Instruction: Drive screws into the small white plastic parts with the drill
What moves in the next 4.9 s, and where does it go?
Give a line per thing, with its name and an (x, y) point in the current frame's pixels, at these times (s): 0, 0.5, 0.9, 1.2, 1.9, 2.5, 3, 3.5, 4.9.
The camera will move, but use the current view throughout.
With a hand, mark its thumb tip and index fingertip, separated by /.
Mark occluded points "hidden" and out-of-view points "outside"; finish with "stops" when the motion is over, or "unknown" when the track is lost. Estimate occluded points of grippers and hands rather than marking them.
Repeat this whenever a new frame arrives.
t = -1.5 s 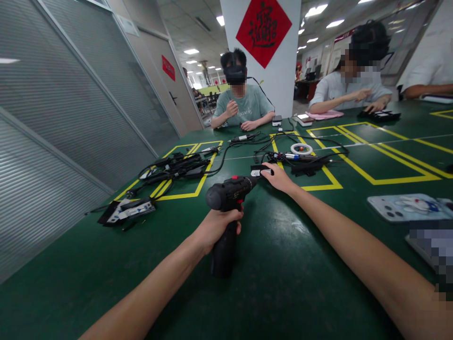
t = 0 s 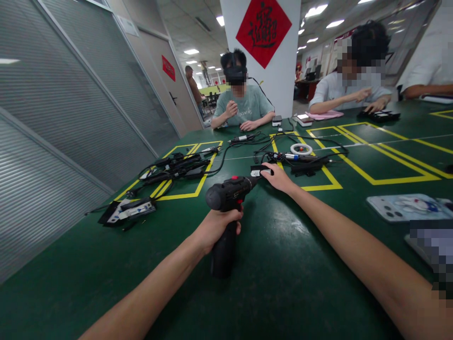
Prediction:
black cordless drill: (226, 202) (227, 203) (227, 203) (227, 202) (226, 203) (226, 203) (225, 203) (225, 202) (252, 248)
left hand: (245, 214)/(244, 212) (244, 215)/(244, 212) (244, 215)/(244, 212) (243, 215)/(244, 212) (243, 215)/(244, 213) (244, 214)/(245, 212) (244, 214)/(244, 212) (243, 213)/(245, 209) (241, 259)/(259, 231)

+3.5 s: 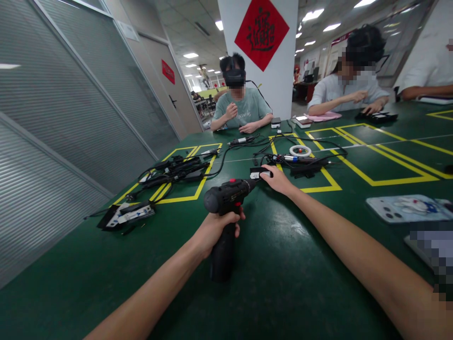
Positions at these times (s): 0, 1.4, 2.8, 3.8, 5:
black cordless drill: (224, 205) (253, 250) stops
white plastic part: (256, 176) (259, 175) (259, 177) (257, 177) (265, 169)
left hand: (242, 216)/(244, 212) (240, 262)/(259, 234) (256, 184)/(259, 175) (256, 183)/(258, 172) unknown
right hand: (262, 174)/(261, 166) (268, 170)/(263, 164) (261, 175)/(259, 169) (263, 178)/(258, 173) (271, 168)/(269, 169)

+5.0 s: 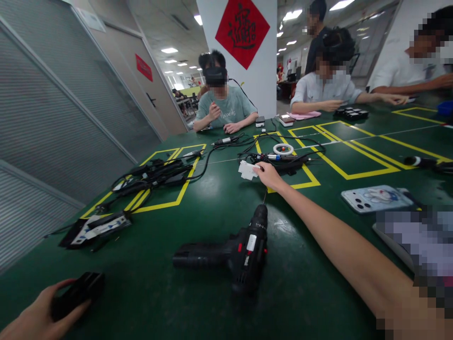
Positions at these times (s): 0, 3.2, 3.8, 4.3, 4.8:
white plastic part: (248, 170) hidden hidden (69, 290) (69, 290)
right hand: (254, 168)/(252, 169) (249, 184)/(249, 185) (249, 179)/(248, 181) (205, 207)/(208, 210) (215, 200)/(223, 206)

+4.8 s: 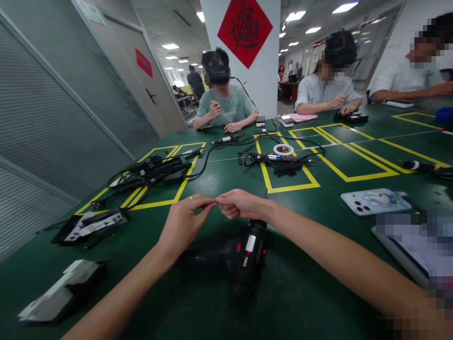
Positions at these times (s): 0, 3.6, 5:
right hand: (215, 200)/(223, 205) (224, 189)/(215, 201) (225, 189)/(215, 201)

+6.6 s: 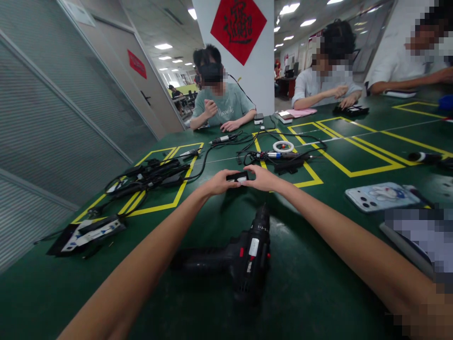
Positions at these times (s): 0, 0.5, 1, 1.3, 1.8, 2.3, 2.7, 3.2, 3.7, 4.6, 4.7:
black cordless drill: (240, 258) (240, 258) (240, 258) (240, 258) (241, 259) (209, 234) (180, 211) (201, 213) (203, 212) (208, 211) (207, 212)
black plastic holder: (238, 177) (244, 175) (244, 176) (246, 175) stops
left hand: (241, 185)/(243, 175) (247, 185)/(248, 175) (245, 186)/(245, 172) (232, 226)/(244, 201) (225, 272)/(238, 240) unknown

